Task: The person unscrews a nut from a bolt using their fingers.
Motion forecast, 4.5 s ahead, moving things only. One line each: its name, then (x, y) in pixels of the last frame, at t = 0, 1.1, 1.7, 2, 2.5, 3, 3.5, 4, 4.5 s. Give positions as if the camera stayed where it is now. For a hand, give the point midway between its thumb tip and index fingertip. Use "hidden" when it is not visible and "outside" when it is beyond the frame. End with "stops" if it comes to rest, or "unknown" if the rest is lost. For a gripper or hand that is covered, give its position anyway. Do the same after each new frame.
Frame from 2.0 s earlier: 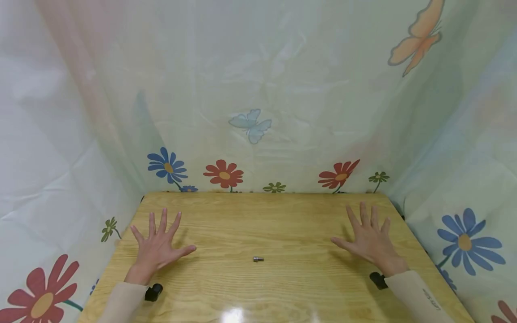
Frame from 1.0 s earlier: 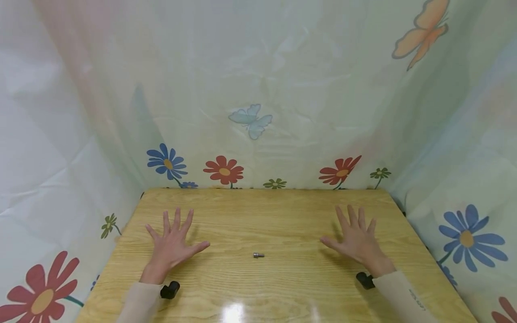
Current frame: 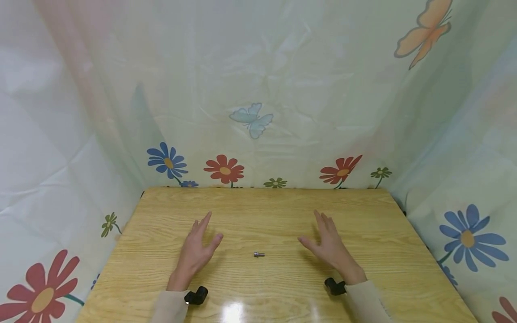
left hand: (227, 223) (252, 238) (259, 245) (262, 250) (266, 253) (266, 256) (267, 253) stops
right hand: (319, 224) (291, 236) (281, 242) (276, 250) (274, 255) (272, 256) (271, 254) (271, 252) (268, 251)

